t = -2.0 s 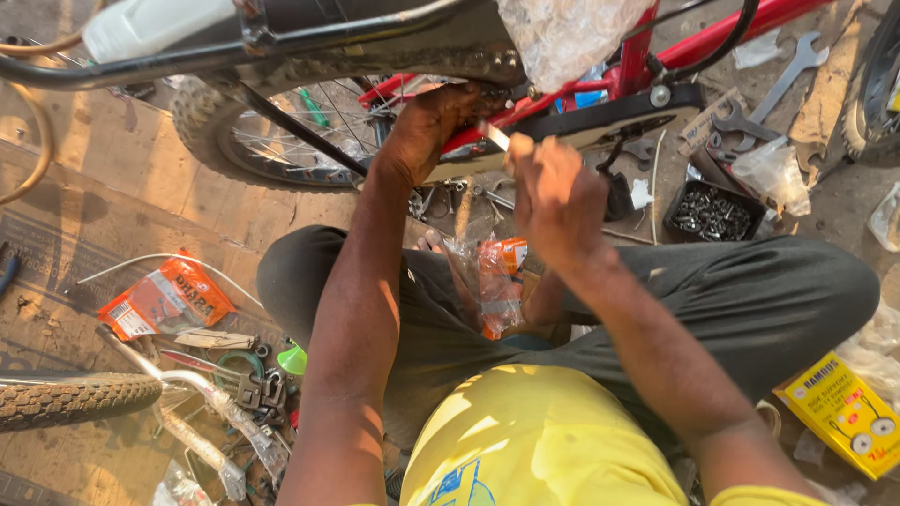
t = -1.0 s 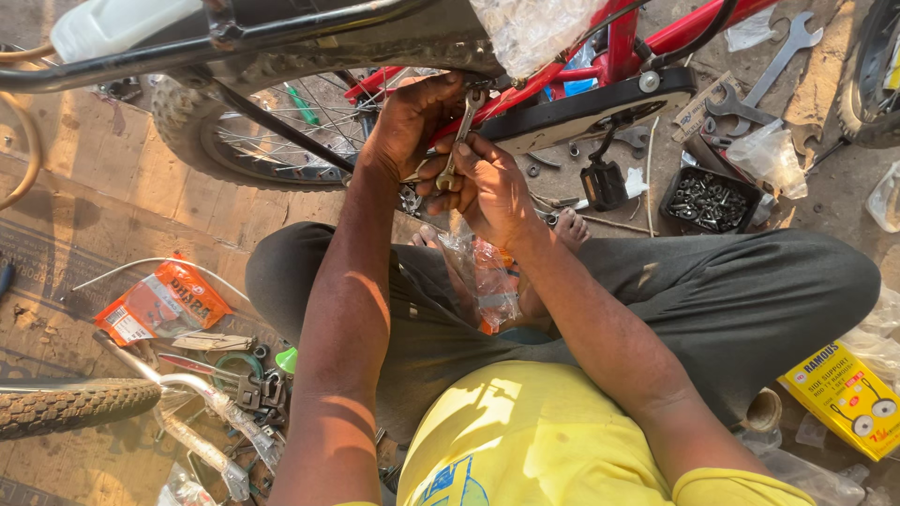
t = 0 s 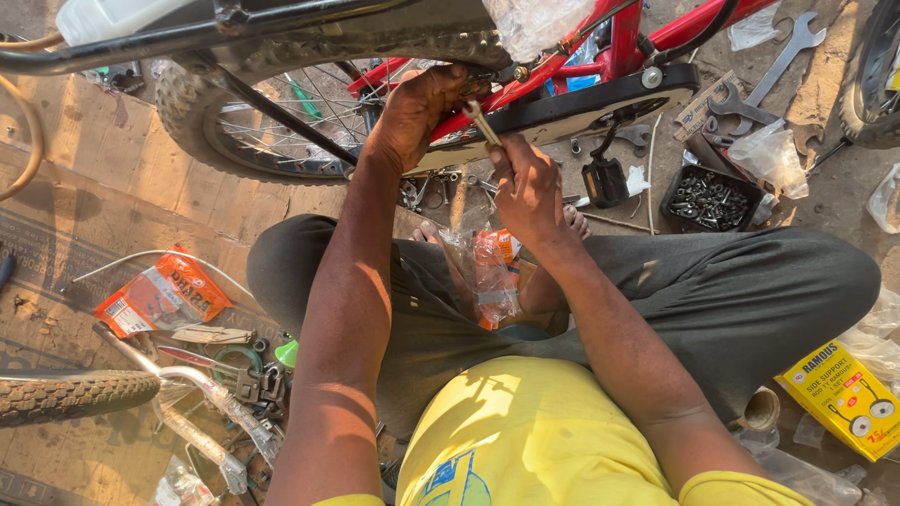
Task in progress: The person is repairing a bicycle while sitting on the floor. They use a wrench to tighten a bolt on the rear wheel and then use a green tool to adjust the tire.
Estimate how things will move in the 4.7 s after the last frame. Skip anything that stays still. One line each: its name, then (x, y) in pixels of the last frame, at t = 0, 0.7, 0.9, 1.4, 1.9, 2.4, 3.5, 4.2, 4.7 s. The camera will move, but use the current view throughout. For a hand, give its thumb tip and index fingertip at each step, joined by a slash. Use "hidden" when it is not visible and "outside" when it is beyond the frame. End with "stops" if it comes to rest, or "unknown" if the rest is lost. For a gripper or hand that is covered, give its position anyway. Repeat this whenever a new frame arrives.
small silver wrench: (485, 128) (523, 113) (504, 129) (499, 108) (476, 123) (408, 167) (485, 91) (485, 94) (487, 99)
left hand: (455, 74)/(477, 68) (449, 79)/(475, 80) (452, 78)/(475, 71) (453, 76)/(480, 74) (451, 75)/(472, 76) (437, 96)/(466, 88) (439, 63)/(468, 79) (445, 61)/(468, 90) (451, 72)/(462, 80)
right hand: (498, 151)/(495, 144) (531, 143)/(533, 121) (527, 135)/(526, 129) (519, 112)/(528, 111) (490, 139)/(478, 151) (424, 184)/(415, 201) (500, 97)/(514, 99) (496, 99)/(515, 107) (500, 105)/(517, 111)

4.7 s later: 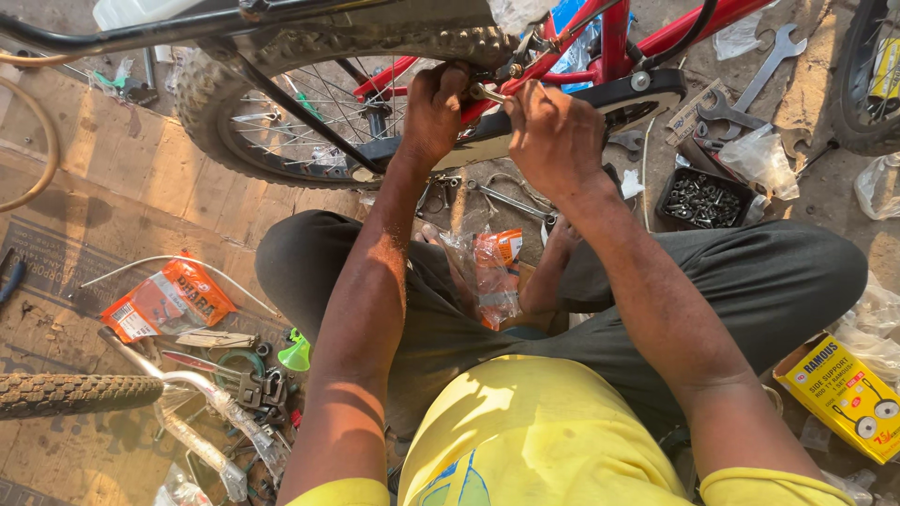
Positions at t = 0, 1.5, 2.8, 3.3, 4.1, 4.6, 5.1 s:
red bicycle with black rear rack: (475, 45) (483, 51) (479, 58) (473, 57) (475, 52) (477, 92) (481, 139)
small silver wrench: (495, 97) (470, 112) hidden hidden hidden hidden hidden
left hand: (458, 71)/(469, 80) (457, 92)/(463, 69) outside outside outside unknown
right hand: (507, 102)/(524, 109) (479, 114)/(463, 137) (594, 166)/(598, 185) (552, 166)/(548, 179) (715, 133)/(737, 119) (571, 160)/(560, 156) (534, 95)/(529, 83)

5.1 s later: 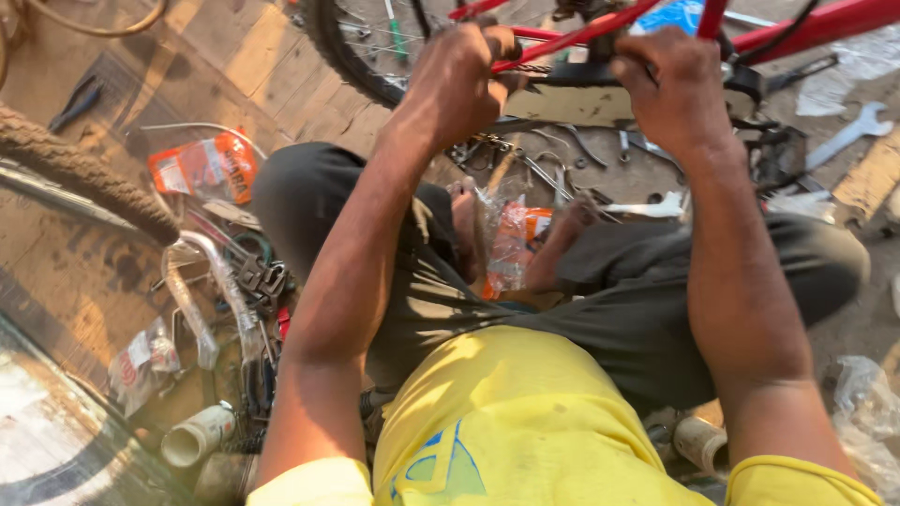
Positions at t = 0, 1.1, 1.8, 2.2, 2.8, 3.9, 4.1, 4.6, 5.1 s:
red bicycle with black rear rack: (577, 42) outside outside outside outside (691, 45) outside outside outside
small round metal spoke key: hidden hidden hidden hidden (353, 240) outside outside hidden hidden
left hand: (514, 76)/(520, 52) (687, 126)/(701, 93) (377, 121)/(365, 99) (289, 247)/(281, 245) (334, 246)/(350, 245) unknown
right hand: (625, 66)/(626, 52) (882, 74)/(896, 65) (535, 123)/(538, 107) (425, 232)/(415, 217) (425, 224)/(405, 179) outside outside unknown

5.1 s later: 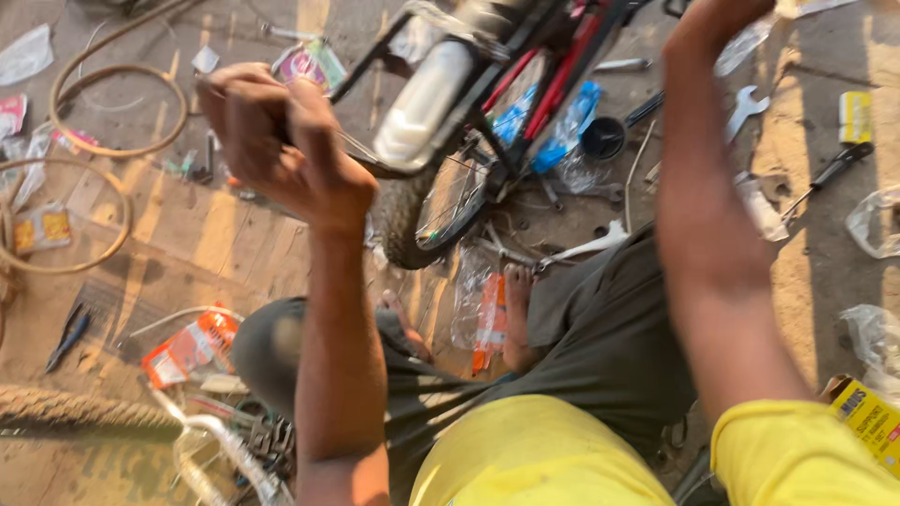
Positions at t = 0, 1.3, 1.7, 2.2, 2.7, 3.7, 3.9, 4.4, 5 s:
red bicycle with black rear rack: (492, 77) outside (496, 29) outside (496, 38) (504, 35) (505, 34) (515, 32) (518, 36)
small round metal spoke key: hidden (503, 185) (474, 205) (484, 184) (508, 192) (494, 203) (500, 192) (479, 211) (482, 195)
left hand: (291, 90)/(288, 124) (295, 17)/(288, 74) (186, 20)/(201, 86) outside/(210, 43) outside/(224, 60) outside/(253, 70) outside/(258, 68) outside/(257, 60) outside/(246, 61)
right hand: outside (501, 184)/(496, 180) (475, 210)/(471, 191) (480, 180)/(463, 177) (504, 182)/(498, 190) (495, 204)/(492, 196) (497, 198)/(499, 186) (484, 212)/(480, 206) (487, 190)/(482, 182)

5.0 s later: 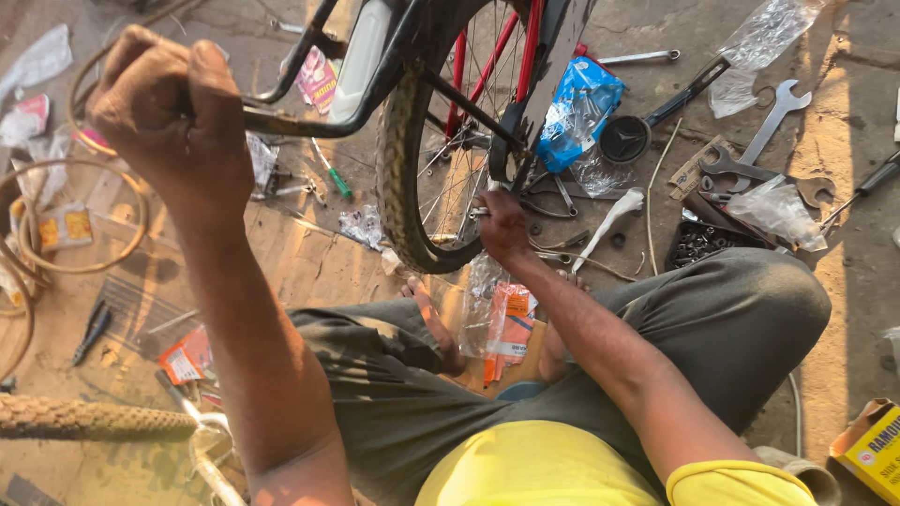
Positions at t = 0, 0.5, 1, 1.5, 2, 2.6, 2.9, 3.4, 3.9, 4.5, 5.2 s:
red bicycle with black rear rack: (467, 82) (461, 74) (444, 84) (442, 106) (433, 111) (431, 115) (428, 117) (438, 117) (438, 120) (439, 120) (429, 118)
small round metal spoke key: (480, 211) (437, 171) (407, 240) (441, 234) (479, 191) (473, 187) (475, 178) (439, 185) stops
left hand: (207, 43)/(207, 119) (222, 62)/(223, 129) (170, 54)/(142, 80) (253, 74)/(233, 104) (423, 187)/(394, 157) (425, 194)/(420, 179) (416, 193)/(419, 174) (414, 190)/(420, 176) (414, 189)/(419, 172) stops
right hand: (484, 205)/(479, 197) (433, 157)/(428, 144) (402, 233)/(404, 228) (452, 264)/(447, 252) (482, 201)/(471, 179) (488, 187)/(473, 171) (479, 187)/(476, 175) (450, 187)/(436, 177) (440, 184)/(433, 170) (441, 199)/(433, 182) (441, 195)/(436, 179)

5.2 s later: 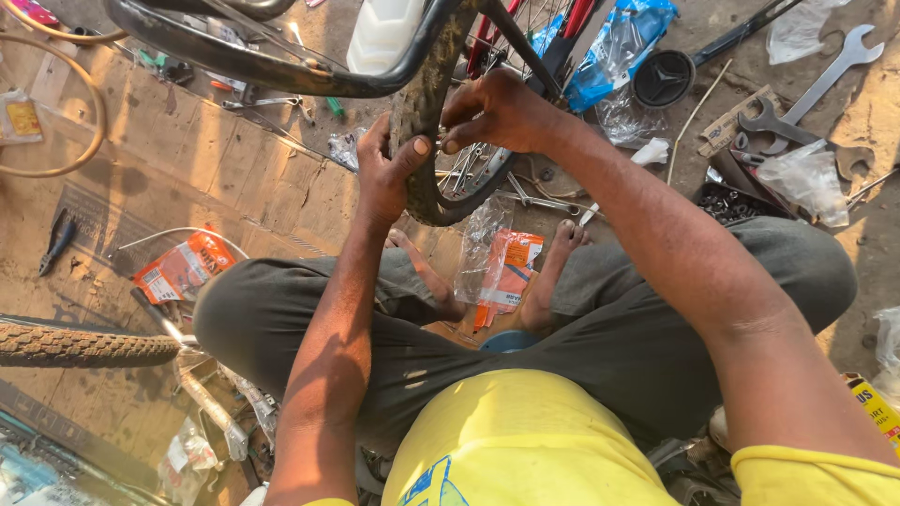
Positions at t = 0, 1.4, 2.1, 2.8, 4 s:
red bicycle with black rear rack: (453, 56) (462, 50) (459, 46) (464, 40) (477, 33)
small round metal spoke key: (444, 138) (453, 140) (446, 137) (450, 136) (470, 85)
left hand: (424, 144)/(424, 120) (433, 151)/(424, 120) (429, 143)/(433, 128) (435, 143)/(432, 129) (455, 129)/(432, 90)
right hand: (452, 151)/(447, 130) (447, 167)/(457, 146) (442, 156)/(440, 129) (461, 137)/(457, 129) (475, 93)/(476, 75)

